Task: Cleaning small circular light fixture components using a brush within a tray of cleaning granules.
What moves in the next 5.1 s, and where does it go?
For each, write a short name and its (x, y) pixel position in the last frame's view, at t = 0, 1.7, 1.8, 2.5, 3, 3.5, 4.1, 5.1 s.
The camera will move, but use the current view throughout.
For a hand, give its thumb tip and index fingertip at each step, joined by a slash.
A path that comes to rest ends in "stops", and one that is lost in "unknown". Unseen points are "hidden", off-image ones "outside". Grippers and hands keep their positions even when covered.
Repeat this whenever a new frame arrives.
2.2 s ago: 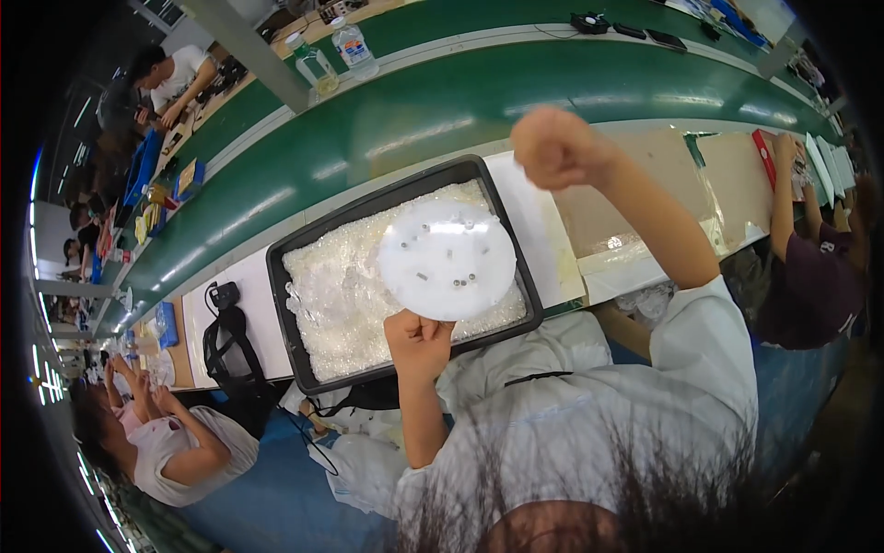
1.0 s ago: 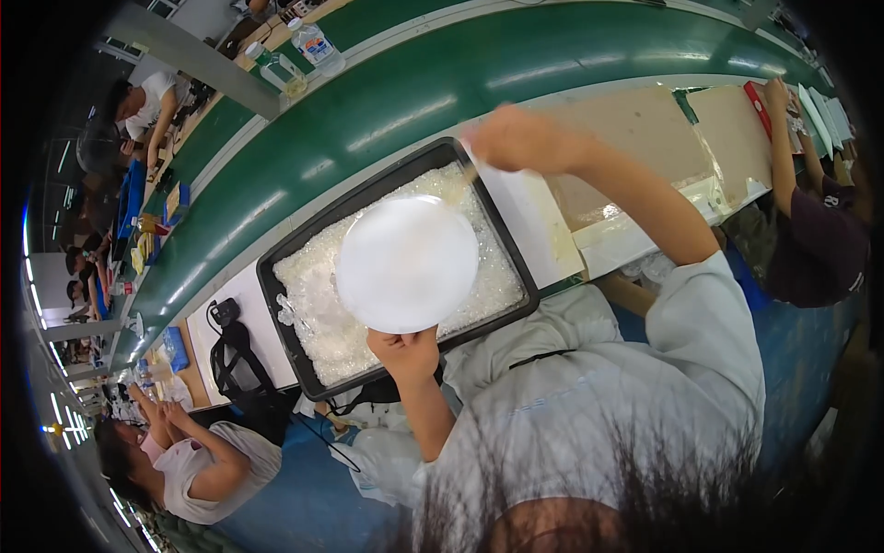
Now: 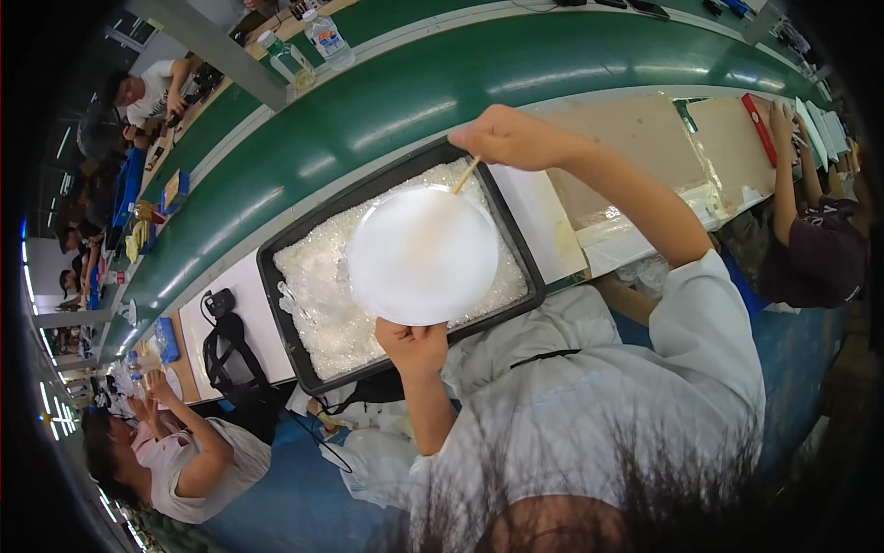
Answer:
wooden-handled brush: (461, 182) (428, 208) (428, 209) (456, 179) (490, 177) (561, 153) (499, 329) (512, 237)
clear plastic ornament with round base: (423, 257) (404, 245) (401, 242) (409, 242) (407, 241) (424, 239) (433, 225) (430, 202)
left hand: (438, 297)/(425, 328) (433, 287)/(414, 329) (431, 286)/(413, 329) (437, 283)/(417, 327) (435, 277)/(413, 310) (437, 263)/(416, 293) (429, 252)/(409, 279) (412, 312)/(412, 303)
right hand: (455, 127)/(496, 137) (453, 122)/(499, 156) (451, 145)/(498, 168) (468, 156)/(515, 179) (537, 158)/(547, 192) (564, 200)/(556, 199) (472, 268)/(459, 244) (460, 184)/(458, 165)

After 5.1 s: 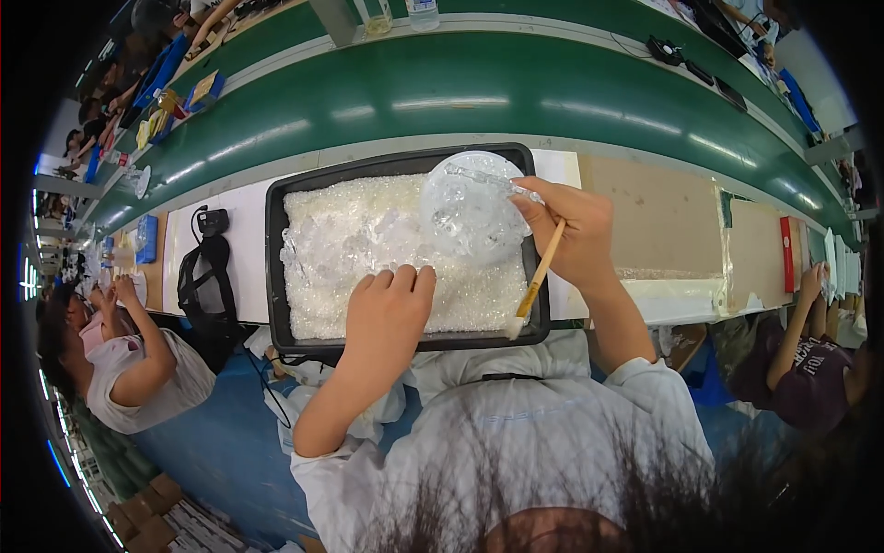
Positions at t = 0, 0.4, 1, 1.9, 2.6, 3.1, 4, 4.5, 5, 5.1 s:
wooden-handled brush: (541, 271) (570, 237) (599, 233) (502, 136) (495, 140) (478, 104) (498, 234) (555, 229) (547, 255) (535, 258)
clear plastic ornament with round base: (475, 206) (472, 206) (482, 207) (483, 224) (484, 224) (476, 216) (451, 196) (450, 175) (444, 190) (445, 191)
left hand: (411, 303)/(414, 294) (419, 289)/(412, 291) (416, 293)/(403, 282) (374, 185)/(377, 194) (369, 195)/(383, 146) (453, 156)/(438, 152) (399, 131)/(379, 160) (393, 136)/(384, 136) (370, 134)/(361, 140) (369, 133)/(360, 141)
right hand: (511, 200)/(517, 181) (511, 188)/(515, 167) (522, 185)/(512, 168) (476, 173)/(471, 165) (478, 179)/(472, 174) (484, 168)/(476, 164) (542, 259)/(544, 247) (621, 248)/(632, 235) (597, 271)/(605, 264) (584, 273)/(589, 269)

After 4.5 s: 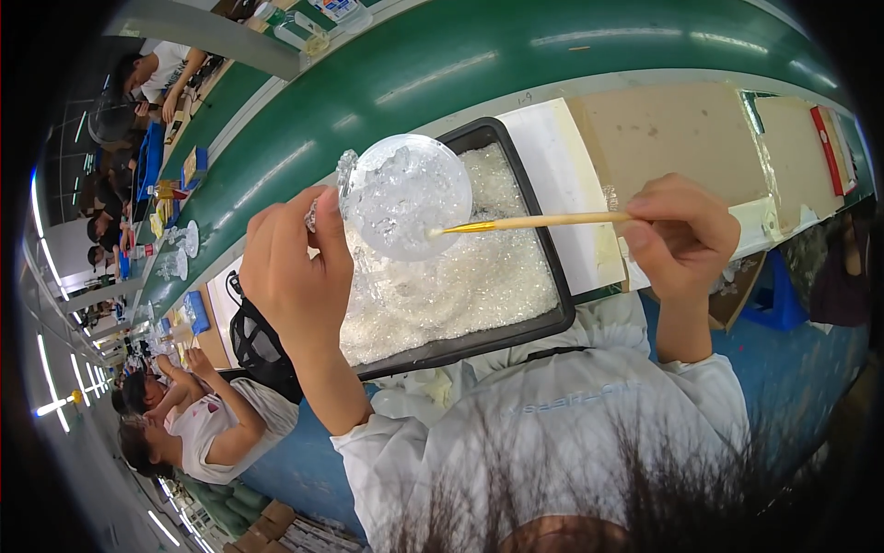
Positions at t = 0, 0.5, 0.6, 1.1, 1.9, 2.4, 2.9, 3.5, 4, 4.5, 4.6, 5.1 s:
wooden-handled brush: (532, 221) (534, 250) (522, 256) (500, 258) (488, 257) (464, 247) (480, 222) (468, 215) (520, 254) (520, 235) (510, 234) (522, 251)
clear plastic ornament with round base: (403, 198) (402, 212) (404, 211) (405, 218) (405, 211) (409, 212) (411, 216) (413, 221) (396, 209) (393, 203) stops
left hand: (329, 187)/(320, 191) (306, 197)/(304, 202) (305, 195)/(304, 202) (318, 196)/(314, 208) (349, 207)/(340, 215) (352, 216)/(342, 223) unknown
right hand: (620, 220)/(627, 203) (599, 252)/(605, 245) (585, 257)/(586, 255) (562, 268)/(560, 268) (546, 267)/(542, 266) (522, 268)/(518, 271) (542, 246)/(539, 249) (523, 245)/(515, 247) (569, 260)/(571, 261) (578, 253)/(586, 248) (570, 253)/(576, 249) (570, 268)/(578, 264)

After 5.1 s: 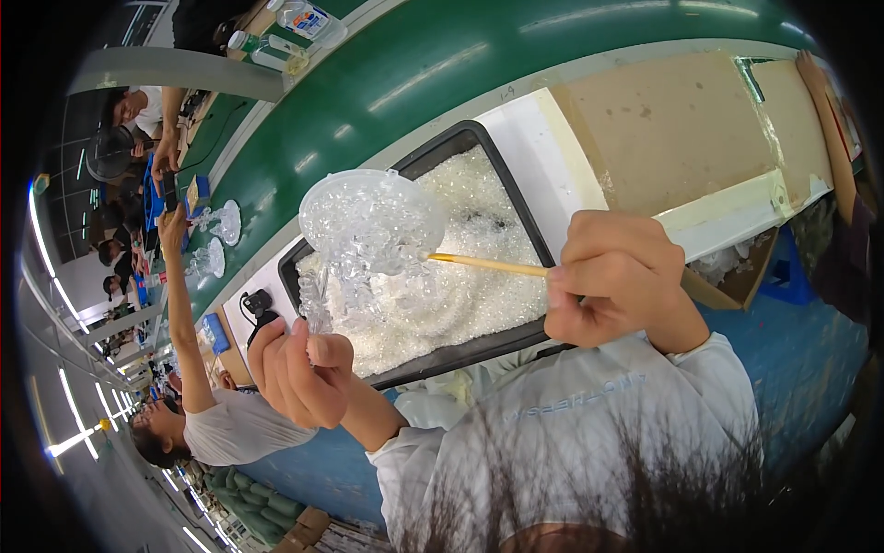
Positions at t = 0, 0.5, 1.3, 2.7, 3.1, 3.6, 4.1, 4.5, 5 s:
wooden-handled brush: (497, 265) (542, 247) (475, 294) (481, 296) (505, 257) (475, 10) (499, 4) (524, 87) (551, 261)
clear plastic ornament with round base: (369, 232) (371, 216) (403, 45) (453, 14) stops
clear plastic ornament with round base: (226, 221) (226, 221) (226, 221) (226, 221) (226, 221) (226, 221) (226, 221) (226, 221) (227, 163)
left hand: (309, 338)/(288, 325) (262, 271)/(261, 267) (374, 11)/(358, 25) (318, 187)/(336, 162) (338, 216)/(326, 230) (354, 305)/(347, 304) (327, 305)/(320, 298) (243, 152)/(223, 137) (245, 138)/(244, 132)
right hand: (552, 277)/(556, 275) (578, 262)/(580, 255) (515, 309)/(501, 308) (521, 301)/(496, 300) (561, 266)/(542, 264) (493, 9)/(481, 6) outside (582, 72)/(573, 78) (606, 260)/(582, 258)

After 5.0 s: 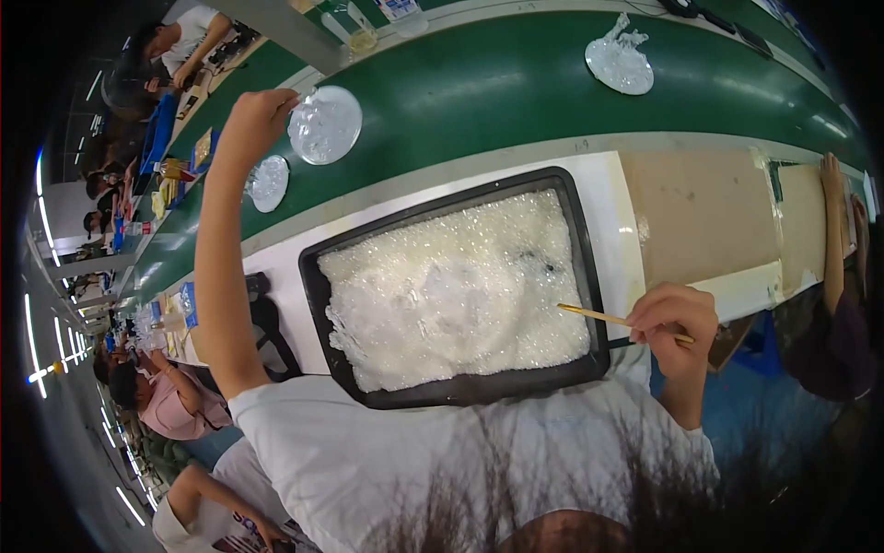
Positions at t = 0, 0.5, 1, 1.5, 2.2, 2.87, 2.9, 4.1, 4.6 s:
wooden-handled brush: (610, 319) (563, 364) (561, 357) (586, 364) (561, 322) (577, 354) (577, 353) (586, 312) (579, 338)
clear plastic ornament with round base: (323, 124) (548, 259) (522, 254) (525, 249) (542, 233) (557, 217) (559, 216) (557, 252) (555, 250)
left hand: (298, 101)/(297, 94) (501, 259)/(508, 242) (484, 254)/(488, 245) (489, 263)/(498, 250) (508, 250)/(505, 250) (560, 268)/(540, 247) (560, 264)/(536, 243) (547, 266)/(527, 256) (548, 257)/(513, 261)
right hand: (654, 327)/(641, 323) (598, 371)/(584, 374) (593, 365)/(578, 366) (612, 356)/(604, 361) (590, 332)/(587, 334) (592, 335)/(592, 337) (590, 335)/(589, 337) (603, 328)/(604, 332) (603, 342)/(602, 347)

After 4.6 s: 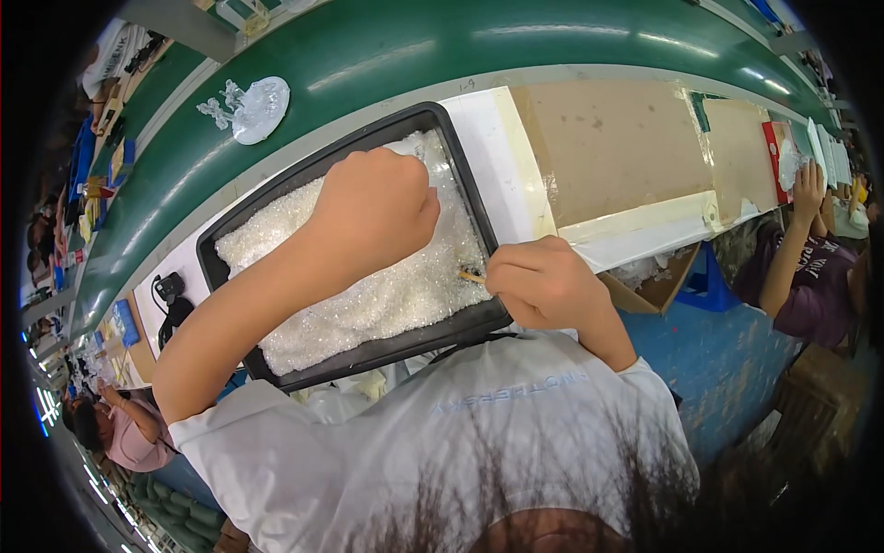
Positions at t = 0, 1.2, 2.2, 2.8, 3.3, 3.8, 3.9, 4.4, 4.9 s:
wooden-handled brush: (477, 279) (443, 304) (463, 264) (446, 251) (467, 268) (459, 251) (462, 275) (462, 267) hidden
clear plastic ornament with round base: (434, 187) (418, 192) stops
clear plastic ornament with round base: (256, 109) (256, 109) (256, 109) (256, 109) (256, 109) (256, 109) (256, 109) (384, 30) (187, 195)
left hand: (430, 196)/(393, 207) (361, 236)/(358, 231) (378, 219)/(391, 166) (383, 207)/(403, 150) (345, 13)/outside outside outside (341, 14)/(327, 12) (160, 161)/(158, 133)
right hand: (507, 281)/(504, 286) (473, 300)/(472, 301) (484, 286)/(489, 287) (478, 269)/(478, 273) (490, 274)/(495, 277) (492, 277)/(493, 276) (489, 282)/(488, 280) (491, 275)/(489, 280) (377, 283)/(335, 294)

